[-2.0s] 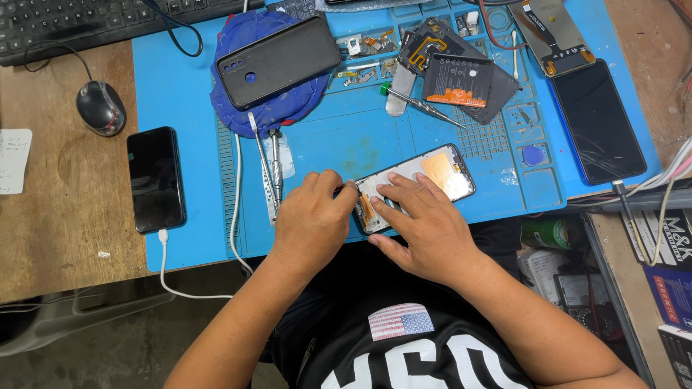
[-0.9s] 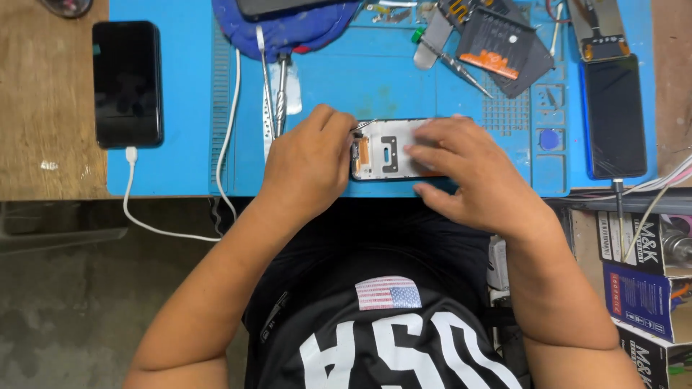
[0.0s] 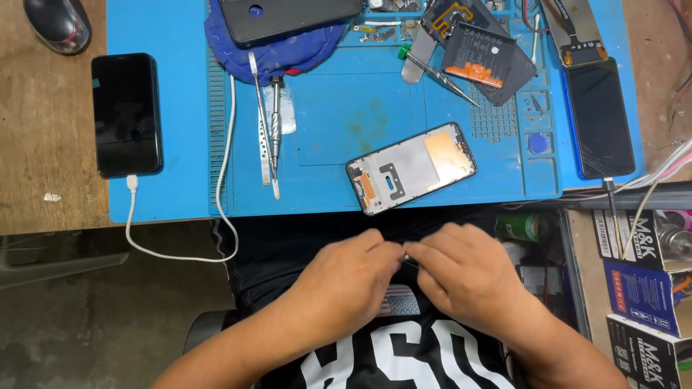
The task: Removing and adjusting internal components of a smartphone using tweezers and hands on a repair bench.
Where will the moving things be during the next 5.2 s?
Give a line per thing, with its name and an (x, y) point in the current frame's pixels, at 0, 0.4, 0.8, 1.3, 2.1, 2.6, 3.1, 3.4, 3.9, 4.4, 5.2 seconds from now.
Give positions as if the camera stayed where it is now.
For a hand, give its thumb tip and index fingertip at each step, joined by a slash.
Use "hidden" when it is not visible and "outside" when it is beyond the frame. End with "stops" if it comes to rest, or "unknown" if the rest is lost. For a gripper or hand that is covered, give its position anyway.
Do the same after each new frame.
opened smartphone frame: (411, 168) (411, 168) (411, 168) (411, 168) (434, 194) (400, 247) (403, 243) (402, 242) (403, 242) (406, 243) (409, 243)
thin metal pry tool: (404, 257) (358, 222) (398, 270) (374, 251) (301, 216) (341, 198) (341, 198) (344, 199) (347, 192) (355, 191) (368, 190)
left hand: (395, 264)/(389, 269) (331, 231)/(345, 219) (385, 279)/(392, 269) (358, 263)/(362, 250) (298, 223)/(314, 203) (333, 207)/(351, 197) (335, 209)/(349, 199) (338, 210)/(350, 199) (342, 199)/(354, 191) (340, 194)/(361, 188) (337, 191)/(348, 198)
right hand: (423, 257)/(409, 245) (437, 257)/(434, 251) (422, 265)/(406, 263) (456, 218)/(465, 210) (459, 202)/(461, 142) (408, 252)/(411, 196) (413, 246)/(412, 191) (409, 248)/(412, 197) (410, 246)/(410, 197) stops

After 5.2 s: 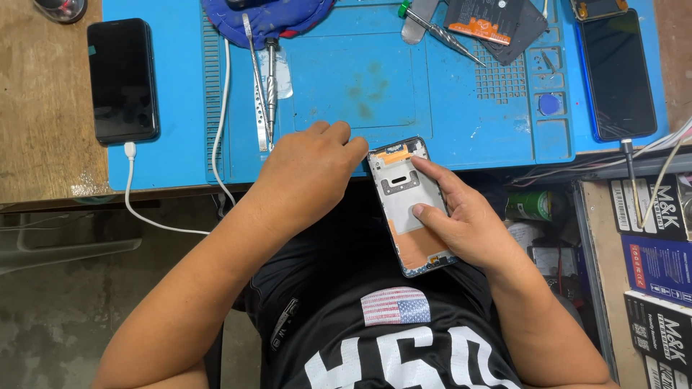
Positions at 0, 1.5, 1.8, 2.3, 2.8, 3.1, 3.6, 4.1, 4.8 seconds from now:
thin metal pry tool: (369, 151) (363, 153) (363, 153) (366, 151) (368, 148) (369, 147) (387, 141) (396, 139) (390, 144)
left hand: (336, 152)/(348, 160) (340, 170)/(349, 162) (342, 172)/(350, 162) (345, 155)/(357, 154) (359, 155)/(371, 157) (355, 158)/(370, 154) (376, 156)/(390, 145) (384, 151)/(394, 152) (379, 152)/(392, 143)
right hand: (419, 208)/(416, 158) (392, 231)/(413, 160) (393, 231)/(414, 162) (400, 232)/(411, 160) (399, 233)/(411, 159) (398, 232)/(410, 160) (401, 231)/(410, 161) (403, 232)/(410, 156) (406, 230)/(408, 155)

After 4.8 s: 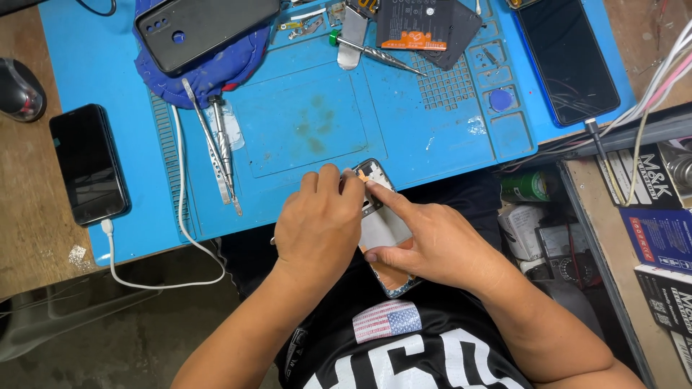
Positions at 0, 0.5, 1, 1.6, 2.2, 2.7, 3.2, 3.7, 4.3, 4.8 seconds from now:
opened smartphone frame: (381, 228) (380, 229) (387, 218) (352, 164) (351, 162) (351, 162) (354, 163) (353, 189) (364, 170) (361, 147)
thin metal pry tool: (343, 176) (350, 166) (289, 186) (330, 263) (366, 294) (321, 255) (274, 166) (287, 163) (286, 148) (291, 127)
left hand: (334, 186)/(345, 174) (344, 178)/(350, 183) (282, 194)/(287, 191) (317, 278)/(322, 270) (359, 304)/(355, 313) (307, 275)/(311, 252) (276, 187)/(285, 155) (286, 183)/(293, 172) (284, 162)/(286, 161) (277, 147)/(297, 126)
right hand: (374, 258)/(366, 180) (370, 258)/(369, 185) (395, 229)/(388, 162) (376, 154)/(372, 131) (383, 294)/(373, 289) (420, 252)/(420, 246) (367, 208)/(345, 160) (352, 226)/(340, 174) (372, 209)/(354, 161) (383, 178)/(352, 150)

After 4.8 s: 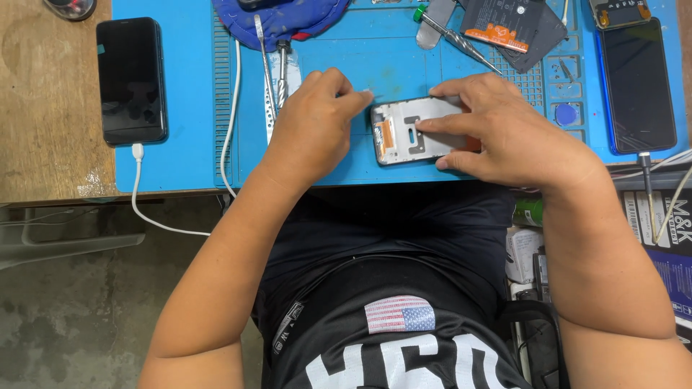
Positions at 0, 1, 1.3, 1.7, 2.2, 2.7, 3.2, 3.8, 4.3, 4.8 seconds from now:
thin metal pry tool: (360, 93) (330, 121) (333, 124) (333, 125) (334, 116) (344, 112) (334, 117) (352, 112) (355, 108) (258, 143)
left hand: (339, 110)/(366, 93) (315, 138)/(337, 118) (323, 141)/(341, 120) (325, 144)/(342, 121) (331, 126)/(351, 112) (336, 125)/(356, 113) (323, 130)/(345, 117) (327, 131)/(333, 130) (331, 126)/(338, 126) (331, 128)/(339, 128)
right hand: (442, 165)/(419, 130) (407, 169)/(404, 143) stops

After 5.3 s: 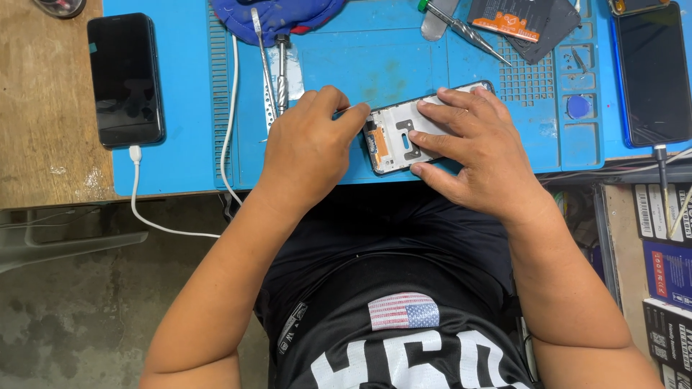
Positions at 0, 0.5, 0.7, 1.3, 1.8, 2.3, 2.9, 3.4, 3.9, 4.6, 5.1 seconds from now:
thin metal pry tool: (343, 111) (349, 111) (351, 110) (371, 109) (268, 133) (270, 130) (280, 125) (387, 105) (279, 133) (278, 125) (271, 121)
left hand: (340, 121)/(361, 108) (339, 125)/(355, 115) (344, 122)/(356, 115) (338, 120)/(348, 123) (349, 116)/(357, 119) (347, 113)/(358, 120) (352, 115)/(360, 130) (359, 115)/(363, 120) (359, 116)/(363, 123) (365, 106)/(367, 104) (349, 112)/(355, 120)

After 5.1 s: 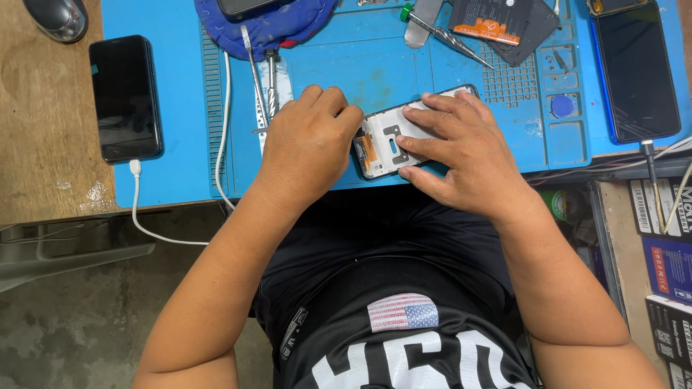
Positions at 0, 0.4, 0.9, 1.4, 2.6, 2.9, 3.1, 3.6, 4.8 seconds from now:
thin metal pry tool: (261, 131) (263, 134) (309, 185) (258, 156) (320, 127) (335, 120) (315, 126) (266, 142) hidden
left hand: (336, 120)/(342, 127) (339, 122)/(344, 132) (390, 163)/(398, 168) (331, 129)/(343, 129) (358, 137)/(367, 134) (342, 125)/(352, 123) (343, 128)/(351, 125) (350, 127)/(355, 129) (361, 136)/(371, 134)
right hand: (402, 172)/(400, 144) (401, 171)/(400, 145) (409, 158)/(413, 153) (439, 140)/(439, 147) (440, 133)/(441, 143) (411, 151)/(414, 149) (409, 152)/(414, 150) (410, 155)/(413, 153) (460, 130)/(452, 134)

